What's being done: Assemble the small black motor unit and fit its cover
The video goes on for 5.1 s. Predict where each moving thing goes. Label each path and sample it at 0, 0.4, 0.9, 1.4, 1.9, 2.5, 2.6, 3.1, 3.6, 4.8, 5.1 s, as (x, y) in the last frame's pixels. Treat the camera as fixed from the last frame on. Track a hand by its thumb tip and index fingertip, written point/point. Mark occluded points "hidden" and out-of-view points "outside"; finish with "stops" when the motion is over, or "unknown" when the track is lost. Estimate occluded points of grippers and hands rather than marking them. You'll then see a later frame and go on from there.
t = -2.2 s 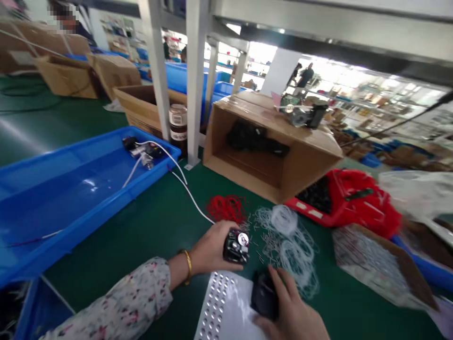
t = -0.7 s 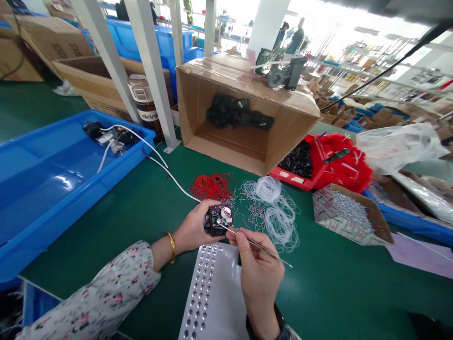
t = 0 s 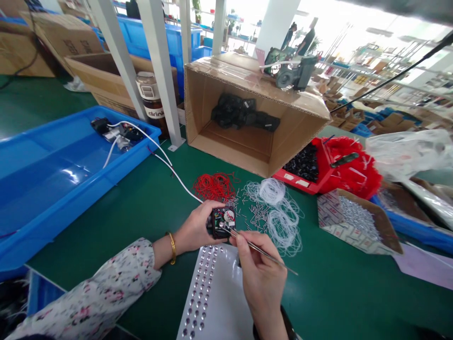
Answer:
small black motor unit with white cable: (222, 222) (222, 222) (222, 223) (222, 222) (219, 214) (219, 214) (221, 214) (223, 215) (221, 213) (195, 254) (196, 254)
metal tweezers: (262, 251) (263, 247) (263, 243) (261, 237) (238, 273) (245, 205) (247, 200) (303, 277) (249, 316) (254, 265) (255, 265)
left hand: (227, 239)/(224, 208) (227, 238)/(224, 208) (225, 239)/(224, 207) (227, 237)/(227, 208) (224, 231)/(223, 201) (219, 224)/(222, 209) (218, 222)/(223, 209) (217, 221)/(222, 212) (225, 229)/(221, 202) (190, 271)/(207, 254) (189, 271)/(206, 253)
right hand: (241, 240)/(238, 239) (239, 239)/(238, 237) (240, 236)/(239, 236) (239, 231)/(235, 234) (228, 244)/(220, 234) (230, 205)/(226, 206) (230, 203)/(226, 204) (266, 251)/(262, 250) (246, 324)/(246, 322) (237, 253)/(234, 256) (237, 253)/(235, 257)

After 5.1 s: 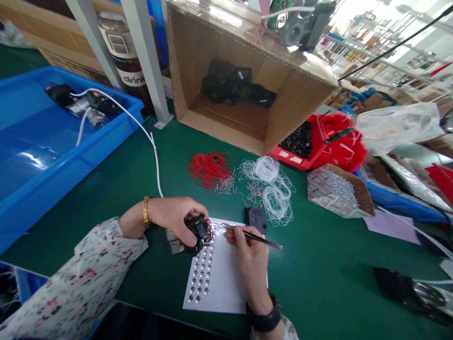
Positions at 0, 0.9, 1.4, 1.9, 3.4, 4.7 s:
small black motor unit with white cable: (197, 232) (208, 206) (220, 205) (219, 205) (219, 205) (221, 200)
metal tweezers: (254, 236) (285, 239) (267, 210) (258, 207) (258, 208) (362, 218)
left hand: (193, 249)/(208, 230) (216, 227)/(218, 190) (228, 226)/(225, 189) (226, 226)/(223, 187) (226, 225)/(222, 186) (219, 213)/(223, 201)
right hand: (237, 228)/(234, 231) (277, 232)/(270, 227) (263, 206)/(260, 211) (256, 204)/(254, 209) (252, 202)/(252, 206) (337, 211)/(318, 210)

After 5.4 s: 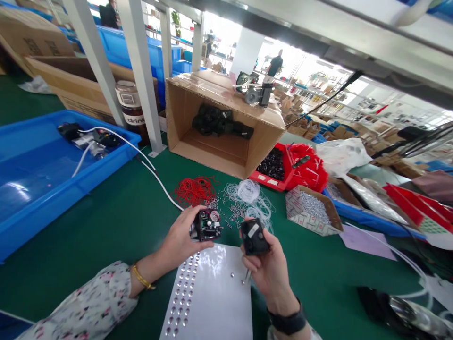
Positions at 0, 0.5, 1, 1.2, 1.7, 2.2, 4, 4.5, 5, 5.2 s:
small black motor unit with white cable: (207, 226) (218, 241) (194, 236) (185, 238) (185, 238) (183, 237) hidden hidden (204, 231) (202, 233)
black square plastic cover: (254, 237) (230, 236) (209, 235) (199, 239) (198, 238) (196, 237) hidden hidden (241, 256) (238, 250)
metal tweezers: (247, 275) (235, 265) (223, 257) (219, 256) (216, 257) (215, 256) hidden hidden hidden (280, 260)
left hand: (210, 242)/(206, 210) (223, 250)/(222, 226) (204, 249)/(201, 219) (198, 241)/(202, 218) (194, 223)/(199, 227) (193, 219)/(198, 227) unknown
right hand: (261, 229)/(248, 221) (229, 237)/(225, 223) (209, 240)/(209, 233) (200, 250)/(203, 240) (196, 247)/(200, 235) (197, 247)/(200, 235) unknown

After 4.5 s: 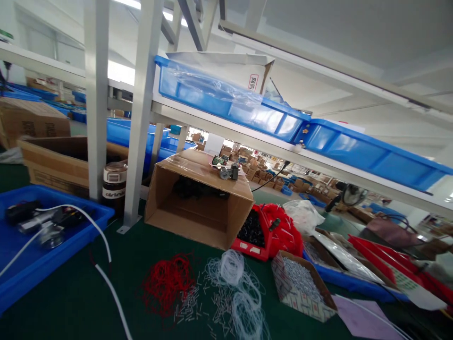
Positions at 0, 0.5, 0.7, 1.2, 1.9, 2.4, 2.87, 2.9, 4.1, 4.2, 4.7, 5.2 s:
small black motor unit with white cable: hidden outside outside outside outside (177, 339) outside outside outside outside outside outside
metal tweezers: hidden hidden outside outside outside outside (213, 337) (213, 331) outside outside outside outside

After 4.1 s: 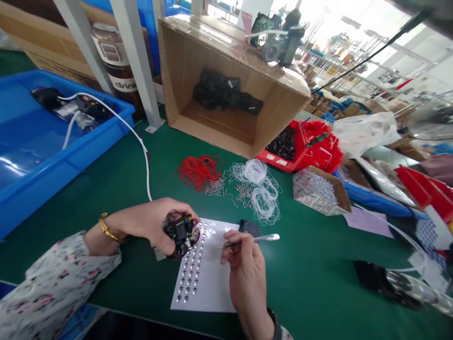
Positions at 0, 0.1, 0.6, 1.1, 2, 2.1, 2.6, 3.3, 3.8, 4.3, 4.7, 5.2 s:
small black motor unit with white cable: (181, 234) (179, 241) (179, 237) (180, 236) (204, 196) (208, 199) (211, 203) (210, 203) (210, 204) (212, 203) (212, 199) (210, 199)
metal tweezers: (251, 241) (238, 232) (236, 234) (237, 233) (266, 215) (257, 210) (248, 209) (247, 208) (248, 209) (247, 208) (268, 217) (249, 222)
left hand: (174, 255)/(198, 225) (170, 265)/(198, 229) (174, 260)/(194, 229) (173, 261)/(196, 228) (212, 216)/(208, 182) (215, 217)/(211, 185) (214, 222)/(211, 189) (214, 220)/(210, 189) (215, 218)/(210, 189) (214, 215)/(206, 191) (210, 212)/(213, 199) (209, 209)/(201, 182)
right hand: (250, 238)/(233, 245) (240, 227)/(226, 232) (223, 224)/(222, 229) (222, 225)/(221, 231) (263, 212)/(257, 215) (258, 206)/(253, 211) (243, 205)/(242, 209) (241, 204)/(239, 208) (240, 203)/(237, 208) (241, 203)/(237, 207) (262, 211)/(260, 211) (246, 226)/(257, 206)

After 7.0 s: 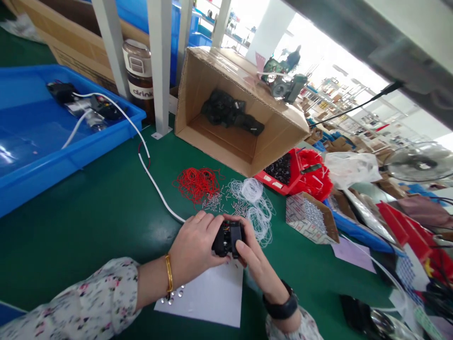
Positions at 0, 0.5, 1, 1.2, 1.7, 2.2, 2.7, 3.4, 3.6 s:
small black motor unit with white cable: (222, 239) (206, 239) (186, 243) (186, 242) (215, 234) (211, 215) (201, 222) (201, 223) (202, 227)
black square plastic cover: (236, 238) (223, 237) (201, 253) (202, 252) (211, 248) (224, 216) (214, 221) (213, 222) (215, 226)
metal tweezers: hidden (236, 270) (224, 277) (224, 276) (235, 256) (244, 238) (232, 241) (230, 242) (226, 230)
left hand: (227, 253)/(224, 227) (216, 250)/(220, 222) (204, 239)/(203, 240) (202, 240)/(203, 242) (203, 250)/(212, 234) (218, 239)/(219, 198) (205, 233)/(216, 204) (209, 236)/(215, 207) (213, 240)/(216, 208)
right hand: (238, 238)/(231, 218) (226, 244)/(222, 232) (202, 268)/(207, 247) (202, 268)/(205, 248) (221, 252)/(217, 235) (224, 227)/(227, 215) (215, 231)/(216, 222) (216, 234)/(215, 224) (208, 246)/(222, 207)

